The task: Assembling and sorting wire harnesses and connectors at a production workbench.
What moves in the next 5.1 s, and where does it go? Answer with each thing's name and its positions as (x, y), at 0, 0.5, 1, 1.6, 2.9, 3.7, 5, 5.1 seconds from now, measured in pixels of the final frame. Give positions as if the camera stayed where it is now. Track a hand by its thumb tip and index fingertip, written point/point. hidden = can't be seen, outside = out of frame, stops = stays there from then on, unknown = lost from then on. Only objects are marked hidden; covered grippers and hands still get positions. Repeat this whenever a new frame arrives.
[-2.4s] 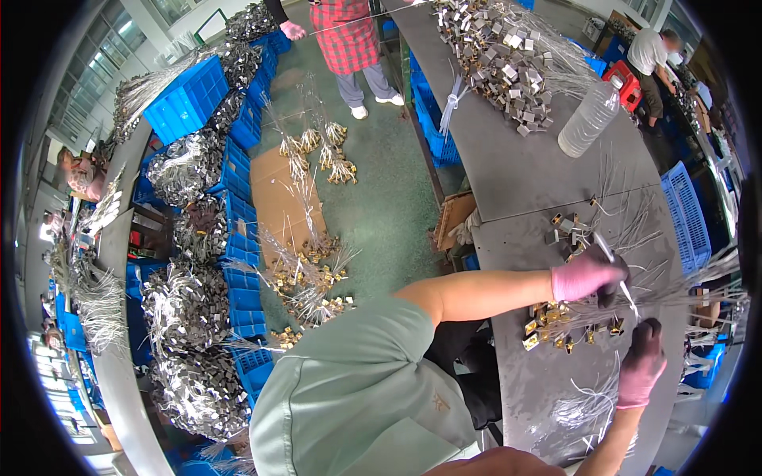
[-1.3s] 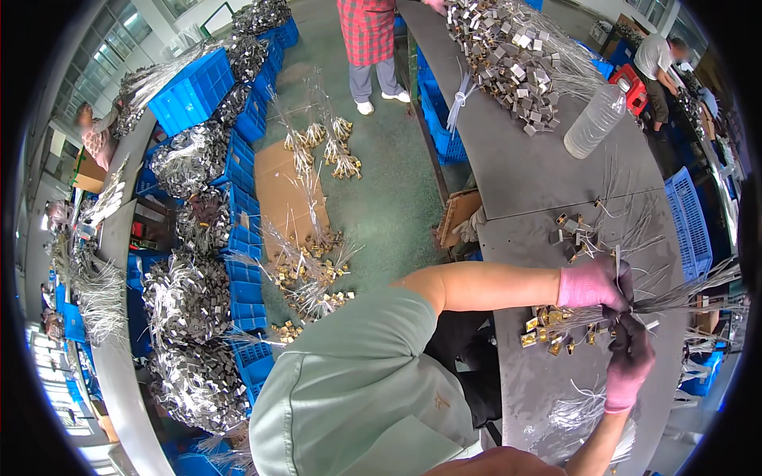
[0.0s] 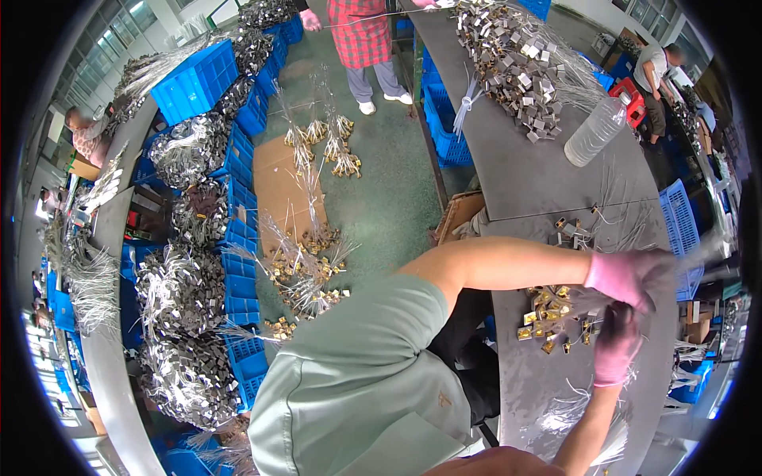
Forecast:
tied bundle of wires with brass connectors: (607, 297) (380, 186) (316, 256) hidden hidden hidden hidden hidden
white wire with square metal connector: hidden hidden hidden (536, 328) (519, 311) (518, 305) (533, 330) (535, 332)
thin translucent sleeve tube: hidden hidden hidden hidden (585, 389) (572, 309) (607, 343) (607, 345)
left hand: (648, 304)/(656, 280) (365, 136)/(378, 146) (312, 223)/(311, 221) (417, 207)/(418, 202) (528, 275)/(536, 277) (427, 302)/(415, 303) (403, 266)/(399, 268) (405, 267)/(401, 268)
right hand: (613, 310)/(617, 302) (573, 352)/(580, 337) (531, 381)/(535, 369) (558, 398)/(556, 407) (561, 390)/(562, 381) (557, 284)/(551, 280) (603, 336)/(599, 327) (605, 340)/(602, 331)

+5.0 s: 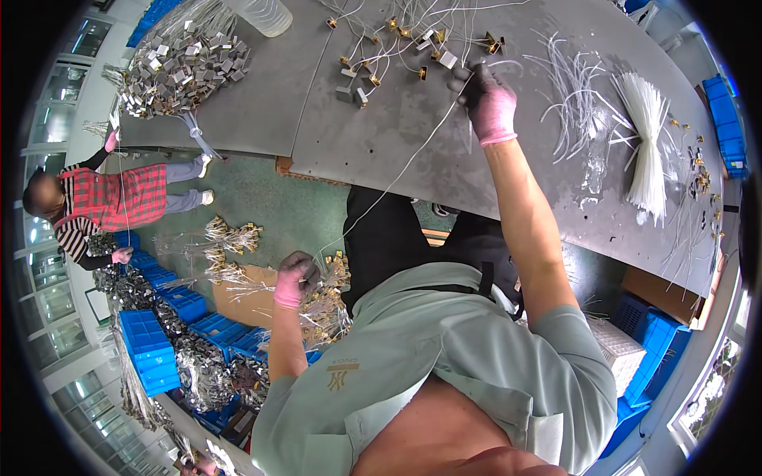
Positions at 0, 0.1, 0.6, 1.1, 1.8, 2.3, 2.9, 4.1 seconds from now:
white wire with square metal connector: (402, 173) (404, 172) (408, 158) (425, 100) (271, 70) stops
white wire with square metal connector: hidden hidden hidden hidden (364, 89) (376, 120) (370, 155) (388, 148)
thin translucent sleeve tube: (495, 63) (498, 63) (476, 44) (431, 75) hidden hidden hidden hidden
thin translucent sleeve tube: hidden hidden hidden hidden (481, 87) (391, 88) (446, 40) (422, 61)
left hand: (307, 263)/(309, 265) (309, 262)/(310, 265) (339, 221)/(341, 224) (367, 164)/(375, 163) (352, 93)/(334, 71) (366, 162)/(371, 147) (317, 281)/(317, 283) (314, 208)/(317, 205)
right hand: (481, 65)/(468, 65) (488, 64)/(475, 63) (443, 102)/(435, 104) (383, 157)/(387, 161) (488, 133)/(490, 128) (389, 133)/(379, 132) (415, 74)/(408, 74) (384, 125)/(379, 133)

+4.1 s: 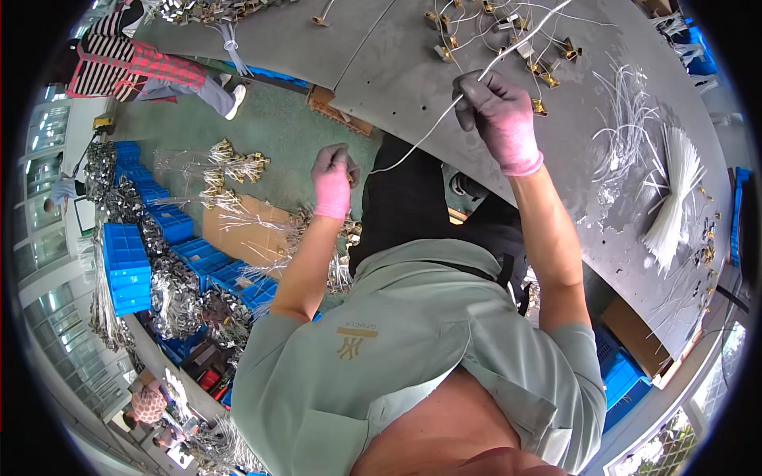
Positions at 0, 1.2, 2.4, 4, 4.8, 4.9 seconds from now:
white wire with square metal connector: (450, 109) (476, 82) outside outside stops
white wire with square metal connector: hidden hidden hidden (529, 43) (448, 96) (452, 96)
loose bunch of wires with brass connectors: (506, 29) (506, 29) (506, 29) (571, 64) (556, 55) (557, 55)
thin translucent sleeve tube: (524, 39) (496, 47) hidden hidden hidden hidden
left hand: (346, 149)/(350, 147) (406, 143)/(415, 134) outside (540, 60)/(539, 56) (381, 166)/(376, 173) (362, 174)/(359, 180)
right hand: (464, 85)/(453, 91) (466, 86)/(435, 92) (571, 194)/(565, 186) (552, 48)/(537, 40) (519, 33)/(508, 30) (515, 33)/(504, 29)

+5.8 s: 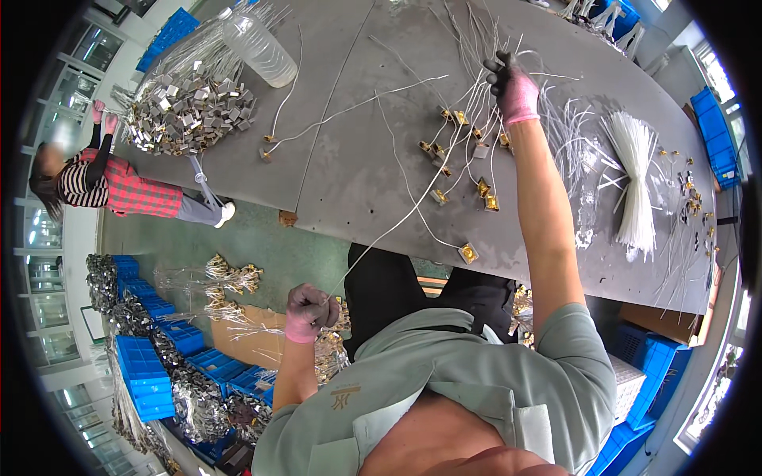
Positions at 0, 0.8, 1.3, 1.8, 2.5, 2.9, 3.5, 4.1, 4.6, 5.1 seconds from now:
white wire with square metal connector: (417, 205) (426, 204) (428, 204) (438, 242) (518, 243) (515, 207) (371, 114) (309, 102) stops
white wire with square metal connector: (402, 176) (402, 176) (402, 176) (402, 176) (402, 176) (402, 176) (402, 176) (438, 220) (485, 241) (483, 235)
thin translucent sleeve tube: (550, 75) (551, 79) (526, 82) (529, 129) (584, 218) (531, 185) (380, 101) hidden hidden hidden
thin translucent sleeve tube: hidden hidden hidden hidden hidden hidden hidden (560, 191) (559, 163) (558, 183)
left hand: (321, 306)/(312, 314) (318, 300)/(314, 306) (321, 287)/(319, 293) (372, 286)/(368, 281) (439, 278)/(432, 282) (441, 256)/(433, 259) (360, 150)/(348, 144) (445, 227)/(442, 225) (407, 287)/(413, 281) (394, 278)/(399, 275)
right hand: (502, 53)/(489, 52) (514, 91)/(504, 92) (482, 122)/(469, 126) (518, 157)/(506, 152) (542, 225)/(538, 220) (486, 234)/(478, 231) (495, 176)/(502, 163) (561, 221)/(562, 214) (547, 192)/(536, 182) (538, 198)/(525, 196)

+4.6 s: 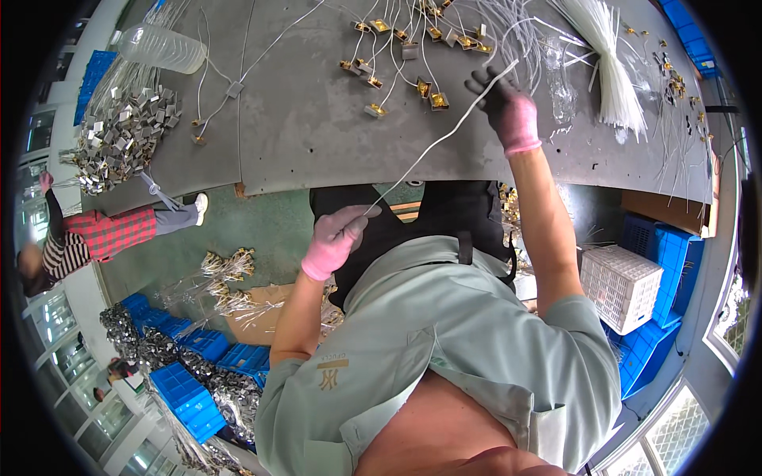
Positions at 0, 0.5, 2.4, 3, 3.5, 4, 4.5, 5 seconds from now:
white wire with square metal connector: (436, 143) (430, 136) (266, 74) (230, 67) stops
white wire with square metal connector: (396, 74) (396, 74) (396, 74) (390, 81) (357, 181) (352, 161) (354, 147) (348, 105)
thin translucent sleeve tube: (506, 42) (508, 60) (270, 45) hidden hidden hidden hidden hidden
thin translucent sleeve tube: hidden hidden hidden (498, 69) (442, 72) (430, 58) (386, 51) (342, 81)
left hand: (364, 219)/(372, 211) (349, 213)/(357, 208) (275, 115)/(265, 105) (362, 122)/(356, 124) (308, 270)/(309, 266) (281, 286)/(286, 283) (294, 251)/(298, 248) (333, 199)/(350, 205)
right hand: (501, 76)/(486, 68) (489, 81)/(473, 83) (529, 3)/outside (505, 102)/(498, 101) (387, 106)/(380, 102) (402, 73)/(393, 72) (359, 139)/(355, 141) (350, 174)/(347, 169)

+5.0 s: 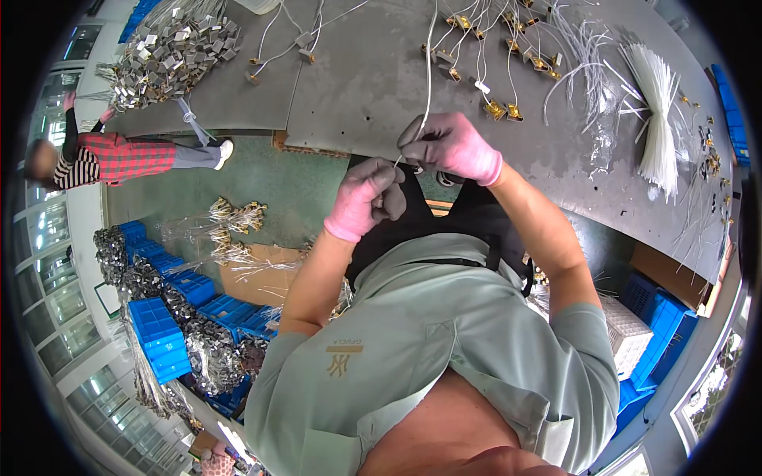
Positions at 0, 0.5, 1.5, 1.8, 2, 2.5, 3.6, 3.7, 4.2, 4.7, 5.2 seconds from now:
white wire with square metal connector: (429, 83) (364, 37) (325, 9) stops
white wire with square metal connector: hidden hidden (452, 111) (429, 123) (430, 120) (451, 121) outside stops
white wire with square metal connector: hidden hidden hidden hidden hidden hidden (464, 15) (457, 28) (440, 42) (409, 103) (400, 117)
white wire with square metal connector: hidden hidden hidden hidden hidden hidden (465, 31) (465, 31) (421, 78) (390, 65) (391, 41)
thin translucent sleeve tube: (429, 59) (371, 17) hidden hidden hidden hidden hidden hidden hidden hidden hidden
thin translucent sleeve tube: hidden hidden (505, 58) (518, 35) (521, 33) (521, 30) hidden hidden hidden hidden hidden
thin translucent sleeve tube: hidden hidden hidden hidden hidden hidden hidden (597, 98) (569, 97) (477, 40) (484, 3)
left hand: (385, 169)/(398, 180) (352, 80)/(347, 76) (386, 190)/(382, 206) (331, 234)/(328, 252) (324, 234)/(323, 252) (338, 233)/(337, 251) (441, 64)/(438, 35) (442, 68)/(445, 45) (400, 98)/(397, 101) (395, 158)/(398, 171) (324, 229)/(328, 240)
right hand: (411, 149)/(408, 144) (454, 85)/(447, 61) (480, 68)/(468, 64) (501, 39)/(495, 37) (510, 36)/(503, 37) (503, 50)/(490, 49) (589, 126)/(595, 122) (590, 130)/(595, 127) (543, 114)/(530, 109) (428, 57)/(418, 43) (463, 20)/(453, 18)

